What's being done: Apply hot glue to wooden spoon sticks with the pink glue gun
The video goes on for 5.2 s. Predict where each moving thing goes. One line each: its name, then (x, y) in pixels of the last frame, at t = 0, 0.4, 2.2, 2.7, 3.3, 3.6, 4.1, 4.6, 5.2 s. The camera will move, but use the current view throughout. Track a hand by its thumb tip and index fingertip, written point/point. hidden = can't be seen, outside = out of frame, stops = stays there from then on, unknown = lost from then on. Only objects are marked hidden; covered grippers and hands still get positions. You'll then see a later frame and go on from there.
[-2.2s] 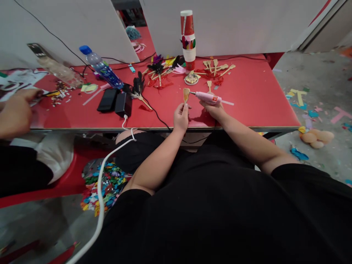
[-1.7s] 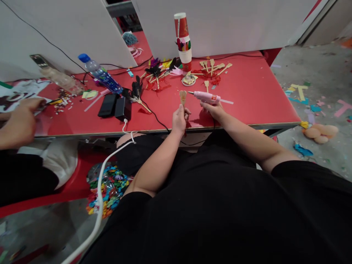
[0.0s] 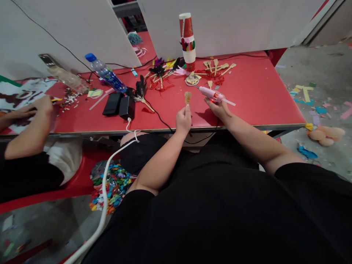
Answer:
pink hot glue gun: (212, 95) hidden hidden (210, 97) (209, 100) stops

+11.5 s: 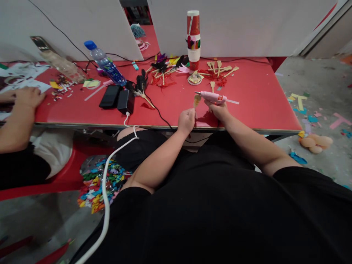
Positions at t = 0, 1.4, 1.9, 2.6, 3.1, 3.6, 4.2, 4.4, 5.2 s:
wooden spoon stick: (196, 103) (196, 103) (194, 102) (198, 103) (197, 103) (196, 102) (192, 99) (190, 99) (194, 99)
left hand: (193, 106)/(195, 119) (194, 105)/(195, 119) (194, 107)/(195, 119) (197, 106)/(194, 120) (195, 107)/(193, 118) (195, 105)/(194, 117) (191, 103)/(192, 114) (190, 104)/(191, 113) (193, 102)/(193, 115)

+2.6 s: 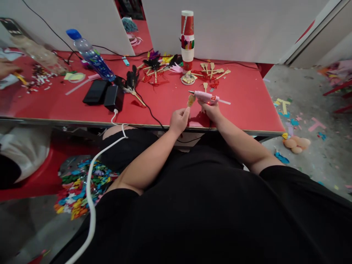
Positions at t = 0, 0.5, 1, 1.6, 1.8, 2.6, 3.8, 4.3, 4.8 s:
wooden spoon stick: (190, 103) (189, 103) (189, 102) (185, 98) (182, 99) (187, 99) (187, 99) (184, 98) (183, 99)
left hand: (190, 106)/(187, 119) (188, 107)/(186, 118) (188, 105)/(186, 117) (184, 103)/(184, 114) (182, 103)/(183, 112) (186, 102)/(185, 115) (187, 103)/(186, 116) (183, 107)/(184, 114) (183, 107)/(183, 114)
right hand: (194, 97)/(196, 99) (192, 98)/(198, 98) (195, 96)/(201, 101) (196, 98)/(204, 106) (196, 98)/(204, 105) (193, 101)/(196, 102) (195, 100)/(198, 101) unknown

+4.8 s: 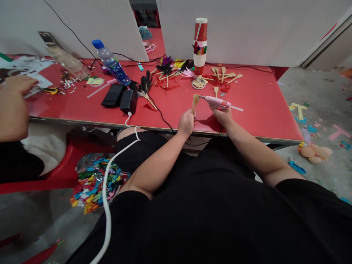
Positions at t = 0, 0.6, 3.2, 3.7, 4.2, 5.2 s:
left hand: (194, 112)/(193, 118) (193, 114)/(195, 118) (195, 111)/(198, 116) (195, 109)/(197, 118) (198, 110)/(199, 117) (198, 108)/(200, 109)

